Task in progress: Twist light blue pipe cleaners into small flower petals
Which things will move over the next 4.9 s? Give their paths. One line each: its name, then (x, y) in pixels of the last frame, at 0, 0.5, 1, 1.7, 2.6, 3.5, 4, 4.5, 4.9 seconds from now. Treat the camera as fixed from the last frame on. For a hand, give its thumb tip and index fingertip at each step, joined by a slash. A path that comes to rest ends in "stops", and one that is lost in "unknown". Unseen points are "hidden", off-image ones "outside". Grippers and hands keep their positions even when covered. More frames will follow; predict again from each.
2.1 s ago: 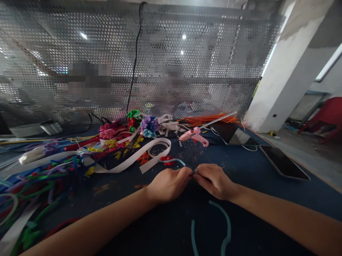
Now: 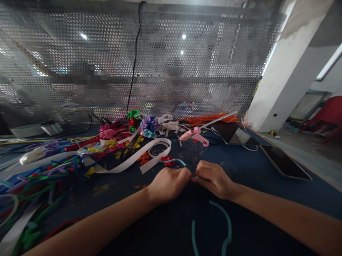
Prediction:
thin wire stem wrapped in light blue pipe cleaner: (193, 176) (197, 182) (189, 167) (188, 154) (191, 167) (194, 163) (190, 163) (193, 165) (192, 167)
left hand: (189, 178)/(187, 180) (192, 180)/(190, 182) (184, 166)/(187, 166) (179, 157)/(176, 153) (187, 167)/(191, 164) (190, 168)/(192, 169) (188, 164)/(189, 166) (190, 167)/(191, 167) (190, 168)/(191, 169)
right hand: (194, 180)/(198, 185) (193, 164)/(198, 177) (195, 170)/(190, 170) (201, 158)/(197, 157) (196, 170)/(193, 170) (198, 160)/(198, 166) (197, 167)/(188, 164) (199, 167)/(193, 165) (202, 171)/(195, 172)

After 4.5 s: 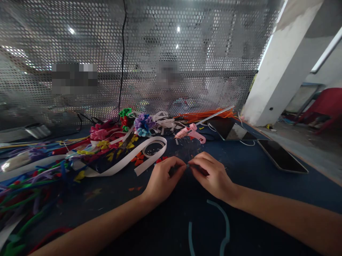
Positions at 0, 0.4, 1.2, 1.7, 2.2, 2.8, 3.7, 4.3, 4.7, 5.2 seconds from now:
thin wire stem wrapped in light blue pipe cleaner: (188, 165) (188, 168) (190, 171) (187, 167) (187, 168) (187, 168) (190, 173) (188, 170) (188, 167) (186, 166)
left hand: (184, 167)/(186, 168) (185, 168)/(186, 170) (188, 171)/(188, 175) (185, 168)/(187, 171) (184, 169)/(186, 172) (184, 169)/(186, 172) (186, 172)/(188, 176) (186, 173)/(187, 177) (186, 168)/(186, 172) (185, 166)/(183, 172)
right hand: (195, 168)/(188, 165) (198, 171)/(190, 173) (190, 174)/(193, 171) (188, 170)/(189, 170) (188, 169)/(190, 163) (190, 170)/(188, 174) (191, 179)/(191, 177) (189, 169)/(192, 178) (192, 170)/(190, 171) (195, 172)/(187, 168)

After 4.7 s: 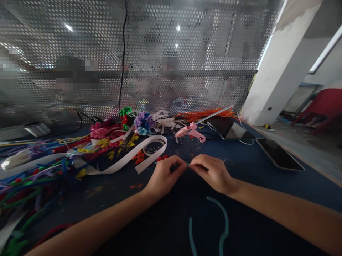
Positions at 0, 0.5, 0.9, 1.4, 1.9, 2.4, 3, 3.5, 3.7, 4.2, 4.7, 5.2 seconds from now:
thin wire stem wrapped in light blue pipe cleaner: (189, 165) (186, 163) (186, 167) (187, 166) (187, 165) (191, 170) (187, 165) (179, 155) (178, 154) (182, 158) (184, 160) (184, 161)
light blue pipe cleaner: (191, 237) (191, 237) (191, 237) (191, 237) (191, 237) (191, 237) (191, 237) (184, 238) (179, 239) (187, 168) (194, 173) (189, 167)
left hand: (186, 165)/(187, 169) (185, 163)/(183, 170) (184, 166)/(184, 169) (185, 164)/(185, 168) (185, 165)/(186, 169) (188, 171)/(191, 175) (184, 166)/(185, 169) (176, 157)/(177, 157) (176, 157)/(177, 155) (179, 160)/(184, 160) stops
right hand: (193, 168)/(191, 169) (195, 169)/(188, 165) (188, 167)/(188, 170) (191, 169)/(190, 168) (187, 166)/(190, 171) (192, 175)/(196, 175) (189, 166)/(192, 164) (191, 243)/(198, 243) (192, 245)/(193, 244) (192, 167)/(194, 170) (189, 179)/(193, 166) (189, 170)/(194, 165)

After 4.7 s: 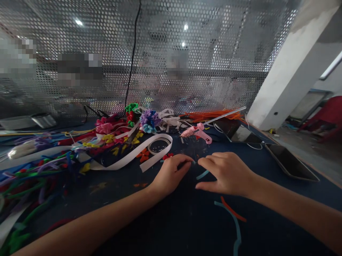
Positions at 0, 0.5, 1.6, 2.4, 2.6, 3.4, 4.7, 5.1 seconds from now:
thin wire stem wrapped in light blue pipe cleaner: (192, 161) (192, 162) (191, 175) (191, 171) (191, 170) (193, 165) (193, 167) (192, 163)
light blue pipe cleaner: (203, 175) (198, 169) (193, 175) hidden hidden hidden (195, 167) (206, 155)
left hand: (189, 163)/(195, 163) (190, 162)/(194, 161) (191, 174)/(190, 180) (189, 171)/(190, 178) (189, 169)/(191, 175) (189, 172)/(190, 177) (193, 169)/(192, 174) (193, 162)/(190, 167)
right hand: (198, 181)/(202, 167) (199, 172)/(203, 167) (198, 179)/(194, 177) (197, 174)/(194, 175) (197, 173)/(194, 174) (198, 169)/(195, 171) (200, 165)/(195, 167) (201, 176)/(195, 174)

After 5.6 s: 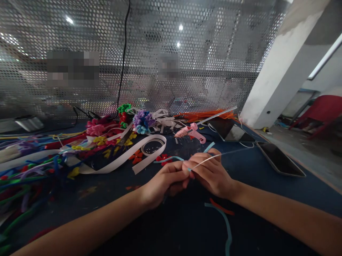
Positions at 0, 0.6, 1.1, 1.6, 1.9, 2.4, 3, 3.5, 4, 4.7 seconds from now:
thin wire stem wrapped in light blue pipe cleaner: (190, 169) (185, 164) (188, 170) (180, 155) (181, 163) (190, 180) (185, 168) (193, 191) (182, 160) (191, 179)
light blue pipe cleaner: (206, 150) (187, 169) (189, 172) (186, 155) (184, 172) (195, 174) (187, 175) (197, 184) (186, 167) (197, 172)
left hand: (190, 170)/(190, 176) (184, 165)/(184, 173) (185, 176)/(185, 182) (182, 157)/(182, 165) (179, 169)/(180, 174) (191, 182)/(188, 189) (182, 169)/(183, 174) (190, 191)/(192, 197) (183, 162)/(181, 169) (192, 179)/(190, 186)
right hand: (194, 171)/(184, 161) (192, 175)/(193, 181) (192, 170)/(196, 176) (192, 160)/(193, 164) (194, 180)/(196, 186) (200, 169)/(201, 170) (194, 182)/(198, 190) (200, 174)/(203, 179) (196, 177)/(199, 184) (202, 164)/(202, 168)

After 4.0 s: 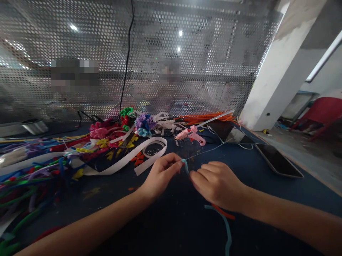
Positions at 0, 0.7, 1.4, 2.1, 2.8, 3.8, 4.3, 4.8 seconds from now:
thin wire stem wrapped in light blue pipe cleaner: (183, 161) (191, 178) (189, 177) (181, 157) (189, 176) (191, 189) (191, 180) (191, 176)
light blue pipe cleaner: (186, 167) (196, 172) (194, 176) (187, 163) (196, 171) (192, 189) (192, 180) (192, 176)
left hand: (183, 163)/(181, 170) (192, 178)/(190, 185) (185, 179)/(188, 184) (180, 159)/(179, 166) (188, 175)/(186, 182) (189, 186)/(190, 192) (193, 181)/(191, 181) (192, 180)/(191, 180)
right hand: (195, 177)/(199, 184) (201, 165)/(201, 169) (200, 172)/(206, 180) (196, 171)/(201, 179) (201, 169)/(201, 173) (194, 190)/(195, 191) (195, 181)/(197, 189) (194, 177)/(197, 184)

